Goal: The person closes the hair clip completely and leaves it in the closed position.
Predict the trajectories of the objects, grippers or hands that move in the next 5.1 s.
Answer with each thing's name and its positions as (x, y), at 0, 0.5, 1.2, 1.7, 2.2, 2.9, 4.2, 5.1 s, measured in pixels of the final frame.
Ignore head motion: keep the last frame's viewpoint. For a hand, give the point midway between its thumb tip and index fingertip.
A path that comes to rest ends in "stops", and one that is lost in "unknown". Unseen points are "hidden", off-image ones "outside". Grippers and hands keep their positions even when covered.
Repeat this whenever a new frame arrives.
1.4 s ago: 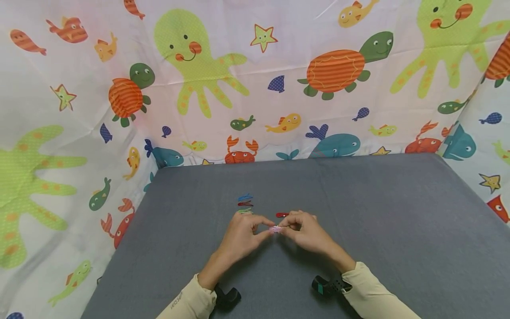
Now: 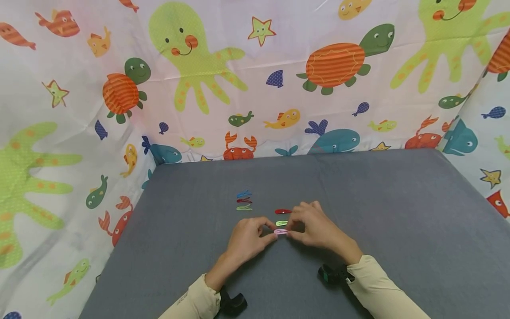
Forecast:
left hand: (279, 231) (278, 233) (278, 233) (277, 232) (271, 226) (259, 216) (239, 208) (240, 208)
right hand: (288, 233) (291, 232) (289, 231) (289, 231) (286, 227) (274, 214) (254, 207) (252, 209)

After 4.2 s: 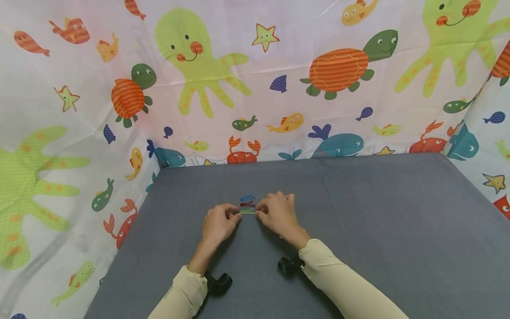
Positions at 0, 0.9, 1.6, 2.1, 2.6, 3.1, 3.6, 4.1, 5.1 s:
light green snap hair clip: (248, 212) (247, 212) (249, 214) (251, 214) (254, 213) (259, 214) (263, 215) (269, 216) (277, 217)
left hand: (242, 211) (243, 212) (245, 214) (248, 213) (251, 213) (254, 214) (259, 215) (265, 216) (276, 217)
right hand: (257, 211) (255, 212) (257, 213) (259, 213) (262, 213) (267, 215) (272, 217) (279, 217) (283, 216)

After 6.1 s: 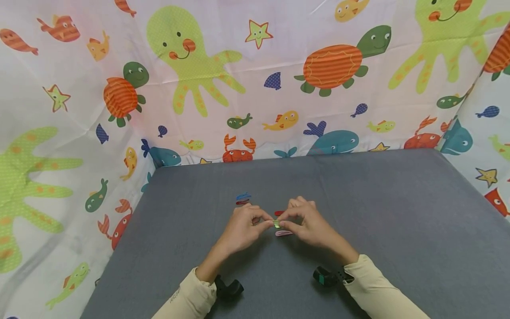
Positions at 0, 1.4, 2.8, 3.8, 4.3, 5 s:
light green snap hair clip: (276, 222) (277, 220) (283, 241) stops
left hand: (276, 223) (278, 221) (283, 241) (283, 242) (283, 237) (262, 218)
right hand: (279, 224) (280, 221) (290, 242) (290, 242) (288, 237) (283, 223)

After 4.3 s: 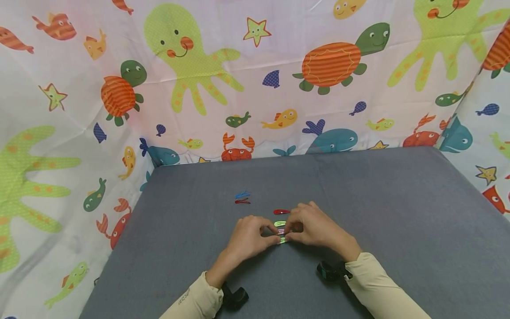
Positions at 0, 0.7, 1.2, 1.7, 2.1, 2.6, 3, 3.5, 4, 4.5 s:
left hand: (281, 235) (260, 216) (243, 207) (238, 201) stops
right hand: (287, 236) (282, 222) (270, 209) (259, 204) (255, 202) stops

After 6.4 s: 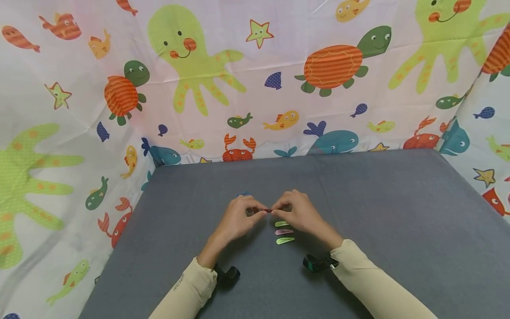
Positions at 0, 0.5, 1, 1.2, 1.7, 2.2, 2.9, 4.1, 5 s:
red snap hair clip: (268, 210) (272, 222) (275, 225) (276, 223) (277, 218) (276, 218) (277, 213) (279, 213) (280, 216)
left hand: (269, 211) (273, 224) (275, 225) (277, 224) (276, 218) stops
right hand: (272, 213) (276, 225) (279, 226) (281, 224) (283, 222) (282, 221) (283, 215) (286, 215) (288, 216)

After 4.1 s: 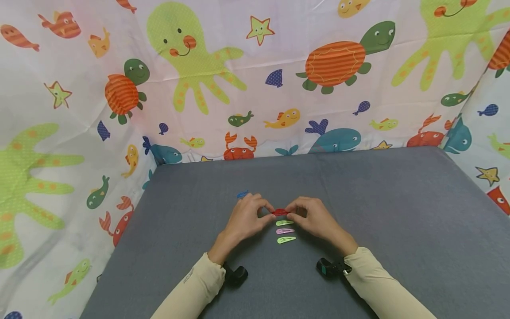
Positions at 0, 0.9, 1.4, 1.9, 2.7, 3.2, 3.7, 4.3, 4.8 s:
left hand: (277, 214) (278, 215) (278, 216) (278, 217) (277, 216) (261, 205) (247, 199) (239, 195) (239, 194)
right hand: (288, 214) (290, 215) (290, 215) (290, 214) (290, 214) (289, 210) (274, 199) (263, 193) (256, 193)

